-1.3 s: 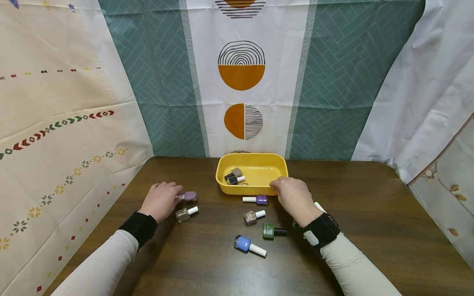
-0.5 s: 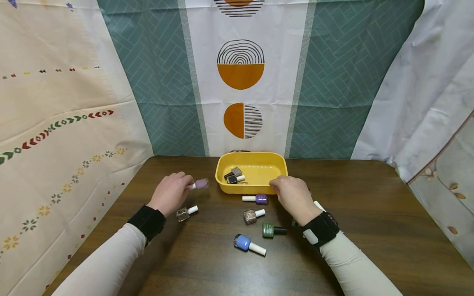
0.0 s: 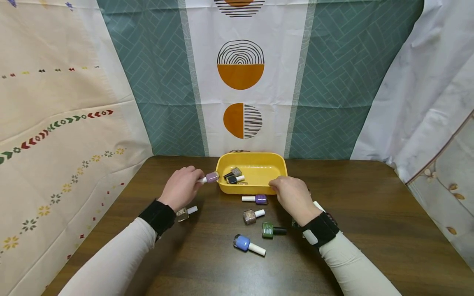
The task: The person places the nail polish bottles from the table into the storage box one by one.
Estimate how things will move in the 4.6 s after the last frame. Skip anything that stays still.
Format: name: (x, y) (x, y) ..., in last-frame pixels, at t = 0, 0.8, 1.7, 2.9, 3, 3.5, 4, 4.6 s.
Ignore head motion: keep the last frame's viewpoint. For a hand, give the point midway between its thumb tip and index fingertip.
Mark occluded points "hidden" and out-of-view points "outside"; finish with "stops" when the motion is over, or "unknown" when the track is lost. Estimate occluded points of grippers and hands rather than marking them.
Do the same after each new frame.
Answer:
mauve nail polish bottle: (210, 178) (233, 173) (237, 176) (239, 179) (239, 179) stops
left hand: (200, 184) (224, 177) (230, 179) (231, 181) (231, 181) (232, 176) (226, 170) (212, 176)

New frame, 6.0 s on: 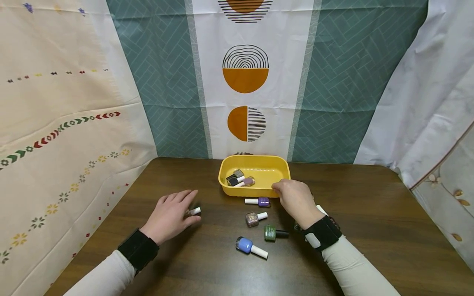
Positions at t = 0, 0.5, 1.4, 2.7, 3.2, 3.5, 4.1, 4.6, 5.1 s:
gold glitter nail polish bottle: (190, 213) (190, 213) (190, 214) (193, 210) (202, 197) (211, 190) (232, 176) (236, 175) (238, 177)
left hand: (196, 205) (192, 211) (189, 217) (190, 213) (200, 202) (209, 193) (230, 179) (236, 179) (238, 180)

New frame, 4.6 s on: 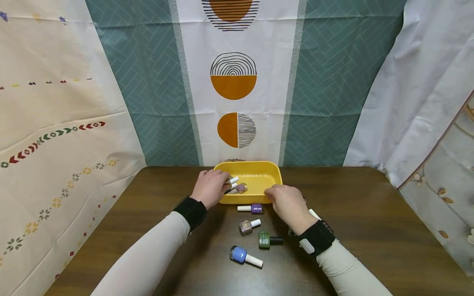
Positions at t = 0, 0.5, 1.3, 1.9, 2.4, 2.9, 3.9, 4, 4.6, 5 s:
left hand: (228, 186) (229, 187) (230, 184) (228, 178) (226, 175) (228, 189) (225, 197) stops
right hand: (265, 197) (265, 197) (264, 197) (264, 197) (264, 197) (264, 196) (265, 197) (266, 195) (296, 205) (309, 215)

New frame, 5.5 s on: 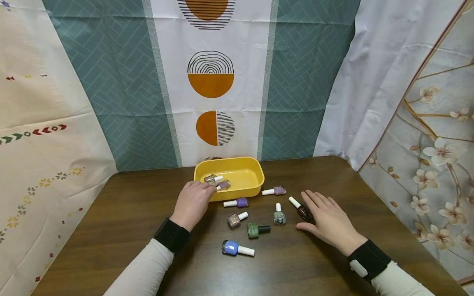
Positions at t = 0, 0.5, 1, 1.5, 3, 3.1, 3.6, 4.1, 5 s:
dark burgundy nail polish bottle: (301, 209) (301, 209) (301, 208) (299, 208) (290, 194) (287, 193) (272, 184) (261, 178) (247, 175)
right hand: (297, 209) (301, 210) (302, 213) (301, 213) (292, 200) (289, 197) (275, 190) (263, 183) (250, 180)

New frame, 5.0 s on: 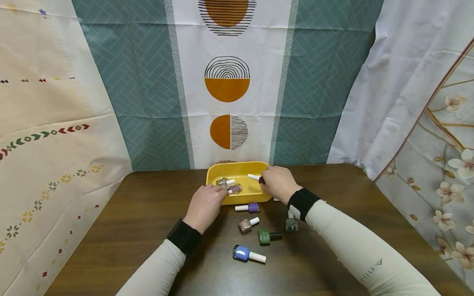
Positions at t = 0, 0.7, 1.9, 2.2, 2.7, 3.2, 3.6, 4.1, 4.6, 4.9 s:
dark burgundy nail polish bottle: (260, 179) (253, 181) (252, 188) stops
right hand: (262, 185) (254, 185) (251, 190) (251, 190) (251, 189) (246, 175) (257, 173) (274, 177) (283, 186) (286, 192)

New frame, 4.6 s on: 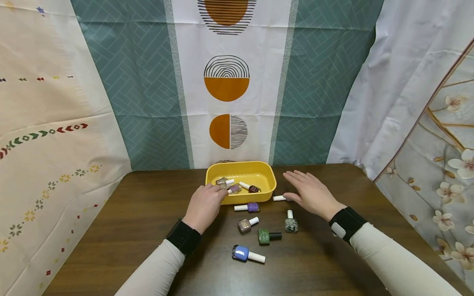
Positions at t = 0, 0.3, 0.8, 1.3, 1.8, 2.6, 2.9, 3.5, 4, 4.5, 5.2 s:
light purple nail polish bottle: (285, 197) (285, 197) (285, 197) (287, 197) (287, 197) (287, 198) (286, 198) (290, 197) (293, 195) (291, 190) (277, 182)
right hand: (283, 186) (286, 192) (287, 198) (287, 199) (287, 199) (287, 199) (287, 200) (291, 200) (295, 198) (294, 193) (281, 186)

